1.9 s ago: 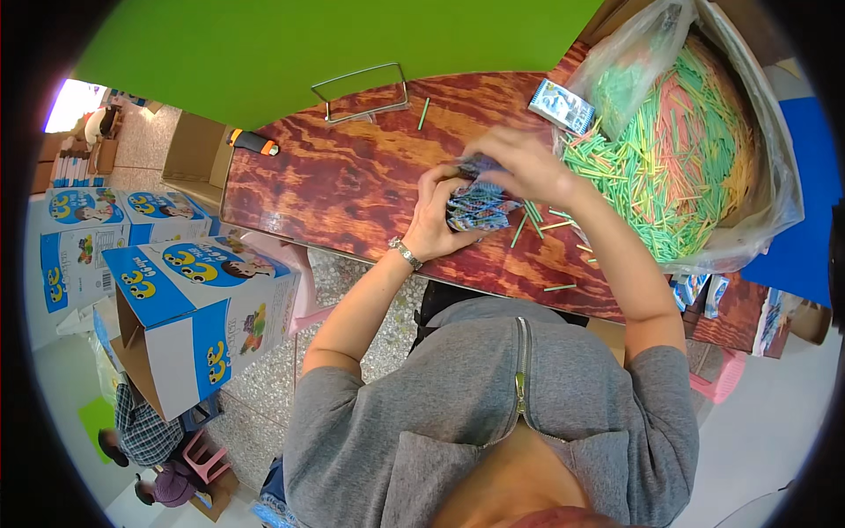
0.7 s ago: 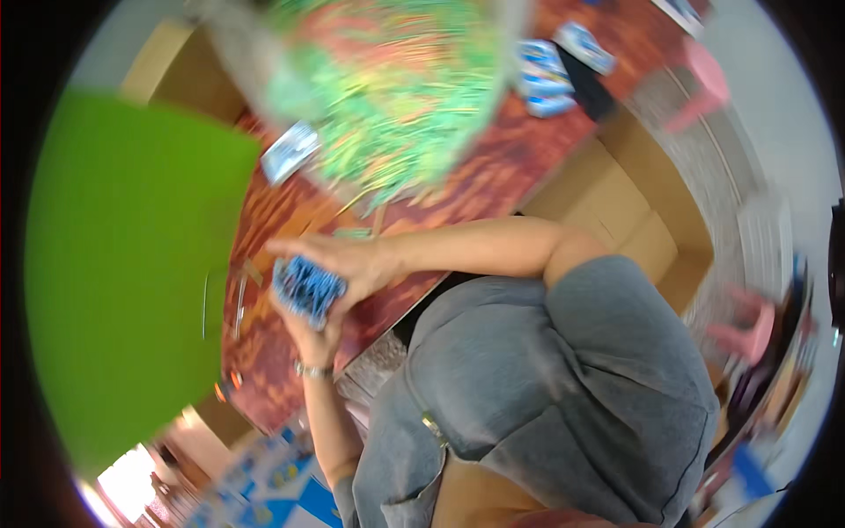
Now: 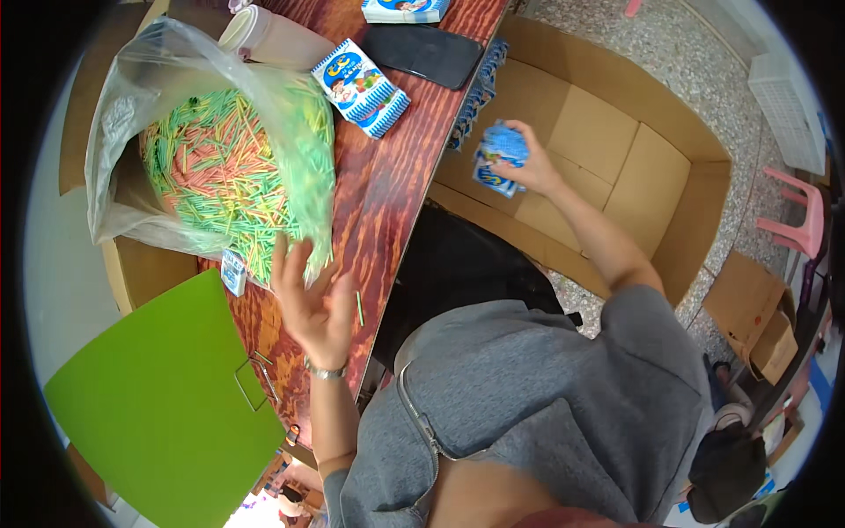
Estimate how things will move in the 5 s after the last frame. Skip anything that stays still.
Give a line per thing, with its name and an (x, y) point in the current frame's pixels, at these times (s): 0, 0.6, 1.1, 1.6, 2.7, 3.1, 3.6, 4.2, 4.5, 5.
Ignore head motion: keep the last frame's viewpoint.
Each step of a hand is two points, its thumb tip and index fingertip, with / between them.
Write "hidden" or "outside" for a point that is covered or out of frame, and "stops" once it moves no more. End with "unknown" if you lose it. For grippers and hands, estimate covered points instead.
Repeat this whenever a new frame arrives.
clear bag of colorful candy sticks: (222, 161) (222, 161) (222, 161) (222, 161) (222, 161) (222, 161) (238, 174) (229, 165) (221, 184) (240, 178)
small bunch of green candy sticks: (302, 318) (302, 318) (302, 318) (302, 318) (282, 284) hidden hidden hidden hidden hidden
left hand: (344, 279)/(298, 243) (344, 327)/(324, 308) (342, 335)/(323, 322) (271, 343)/(266, 347) (285, 290)/(278, 279) (287, 279)/(281, 279) (289, 268)/(285, 260) (287, 265)/(278, 268) (269, 279)/(267, 270) (263, 277)/(260, 265)
right hand: (492, 172)/(501, 126) (435, 168)/(454, 125) (445, 151)/(448, 130) (452, 145)/(442, 125) (300, 280)/(277, 269) (370, 286)/(357, 290) (291, 243)/(269, 252) (283, 230)/(270, 235) (284, 267)/(269, 265) (341, 267)/(335, 263)

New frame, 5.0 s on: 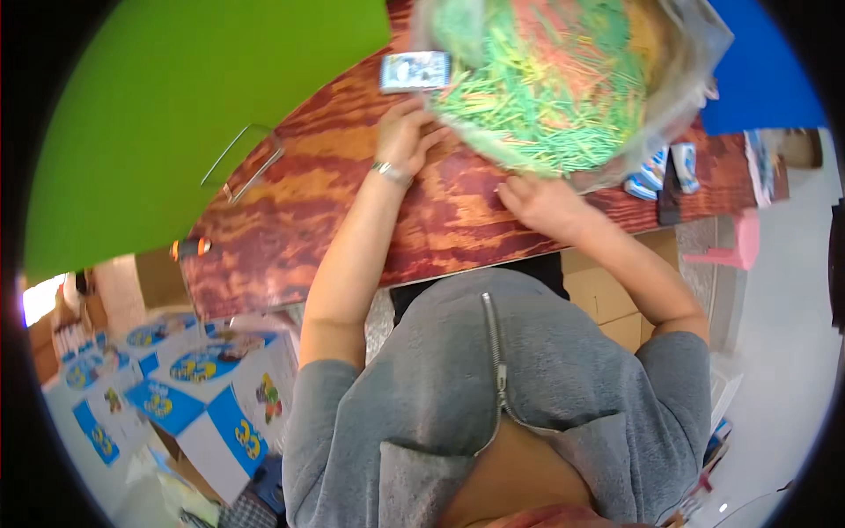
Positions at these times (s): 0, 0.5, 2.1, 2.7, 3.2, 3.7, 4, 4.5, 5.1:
stack of blue cartoon wrappers: (684, 166) (684, 166) (684, 166) (684, 166) (684, 166) (684, 166) (684, 166) (506, 182) (515, 184)
stack of blue cartoon wrappers: (648, 170) (648, 170) (642, 154) (598, 183) (443, 153) stops
clear bag of colorful candy sticks: (554, 73) (553, 55) (540, 60) (547, 62) (555, 55) stops
left hand: (427, 113)/(421, 100) (432, 128)/(429, 124) (406, 126)/(409, 116) (428, 109)/(432, 106) (429, 137)/(427, 133) (438, 157)/(438, 144) (434, 157)/(433, 144) (433, 134)/(431, 125) (423, 89)/(428, 68)
right hand: (518, 202)/(516, 194) (493, 180)/(488, 167) (650, 170)/(667, 160) (599, 221)/(615, 177) (447, 190)/(439, 165) (467, 197)/(459, 152) (459, 206)/(450, 160) (530, 220)/(527, 203) (539, 208)/(534, 192)

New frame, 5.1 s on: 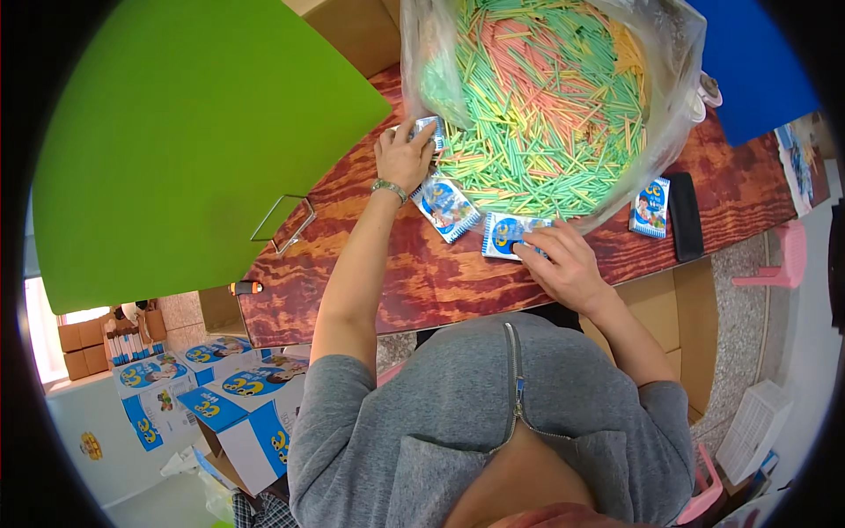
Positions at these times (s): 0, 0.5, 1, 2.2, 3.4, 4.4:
stack of white-backed wrappers: (420, 135) (416, 140) (395, 149) (415, 135) (414, 143) (414, 143)
stack of blue cartoon wrappers: (650, 207) (650, 207) (650, 207) (650, 207) (566, 183) (500, 220)
clear bag of colorful candy sticks: (544, 103) (544, 103) (551, 87) (542, 95) stops
left hand: (432, 148)/(434, 127) (423, 162)/(415, 129) (411, 159)/(383, 137) (429, 148)/(401, 124) (560, 203)/(552, 175) (482, 218)/(485, 200)
right hand: (533, 262)/(523, 249) (470, 216)/(457, 201) (432, 126)/(424, 120) (552, 203)/(549, 193) (571, 210)/(585, 203) (753, 323)/(755, 319)

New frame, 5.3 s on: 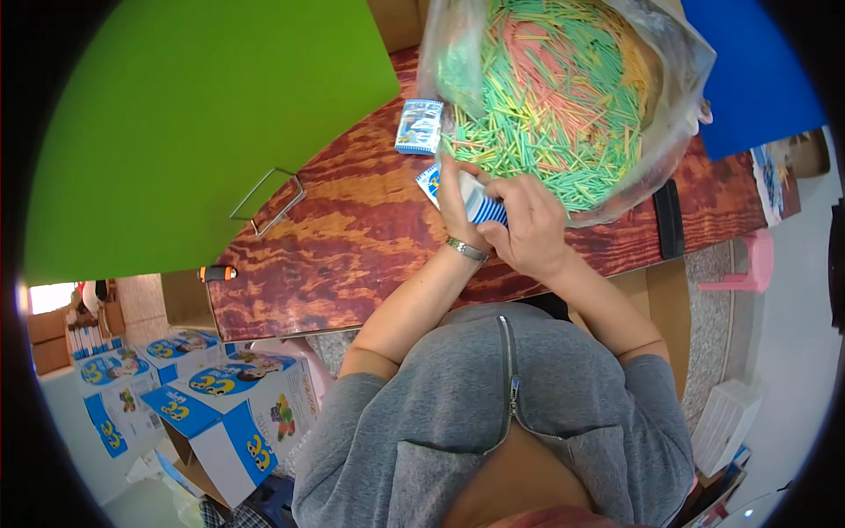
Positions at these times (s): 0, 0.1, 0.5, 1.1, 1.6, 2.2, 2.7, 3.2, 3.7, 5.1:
stack of blue cartoon wrappers: (481, 202) (477, 199) (478, 205) (438, 200) (436, 198) (520, 153) (521, 159) (517, 164) (509, 161) (509, 161)
blue cartoon candy packet: hidden hidden hidden hidden hidden hidden hidden hidden (526, 142) (495, 118)
left hand: (439, 155)/(469, 168) (434, 156)/(466, 172) (426, 158)/(458, 184) (380, 165)/(419, 181) (378, 159)/(419, 167) (495, 190)/(492, 164) (519, 195)/(526, 175) (514, 166)/(506, 129) (522, 144)/(522, 155) (500, 135)/(494, 140)
right hand: (479, 210)/(496, 186) (477, 203)/(492, 185) (483, 166)/(486, 171) (441, 212)/(448, 154) (443, 232)/(459, 150) (530, 150)/(529, 121) (533, 157)/(544, 147) (536, 151)/(543, 140) (534, 136)/(537, 132) (533, 52)/(542, 46)

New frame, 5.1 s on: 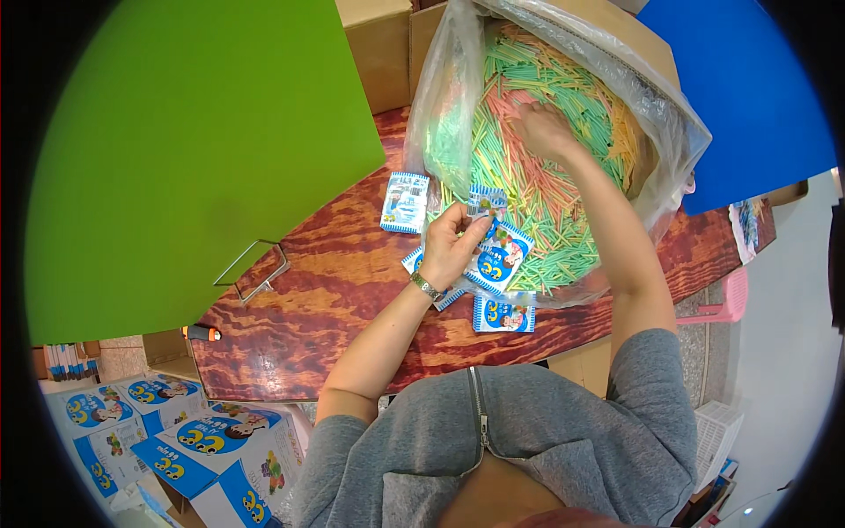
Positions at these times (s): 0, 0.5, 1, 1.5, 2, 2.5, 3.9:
blue cartoon candy packet: (483, 207) (487, 187) (485, 197) (484, 199) (504, 195) (452, 197) (445, 182)
handful of pink candy sticks: (520, 108) (543, 149) (514, 181) (499, 176) hidden hidden hidden
left hand: (486, 222)/(479, 225) (490, 194)/(485, 195) (484, 204)/(471, 196) (491, 208)/(475, 190) (490, 195)/(487, 184) (443, 209)/(426, 178) (493, 230)/(478, 233)
right hand: (519, 122)/(528, 113) (542, 145)/(527, 148) (531, 193)/(538, 179) (505, 177)/(500, 148) (524, 193)/(518, 169) (462, 180)/(465, 172) (504, 206)/(502, 195)

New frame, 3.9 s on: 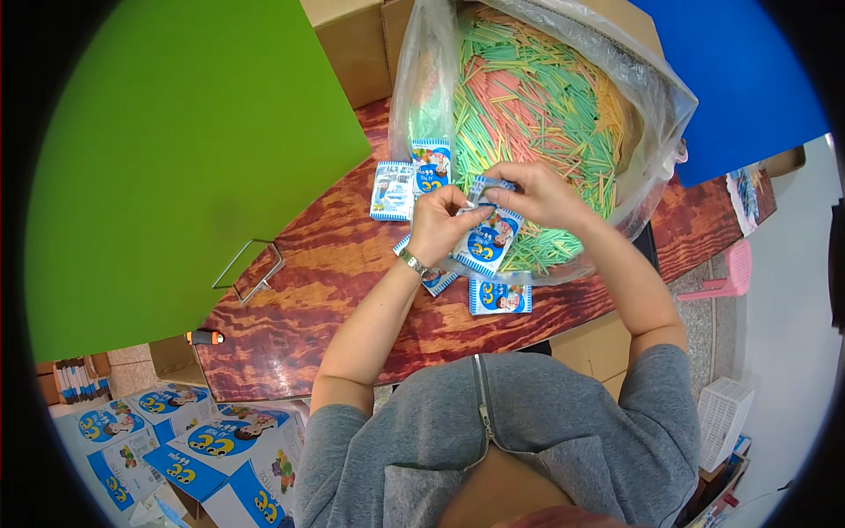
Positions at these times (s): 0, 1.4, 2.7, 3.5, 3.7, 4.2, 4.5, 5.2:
blue cartoon candy packet: (488, 195) (461, 181) (421, 182) (427, 169) stops
blue cartoon candy packet: hidden hidden hidden (496, 221) (497, 205) (479, 186) (472, 182) (457, 116)
left hand: (485, 211)/(470, 214) (474, 186)/(455, 179) (408, 177)/(410, 169) (479, 213)/(475, 195) (487, 212)/(483, 207) (477, 204)/(469, 207) (472, 199)/(460, 207) (460, 120)/(468, 112)
right hand: (493, 184)/(491, 174) (505, 157)/(522, 154) (440, 152)/(441, 142) (510, 201)/(514, 193) (499, 195)/(506, 183) (486, 122)/(489, 112) (465, 114)/(481, 103) (513, 147)/(507, 156)

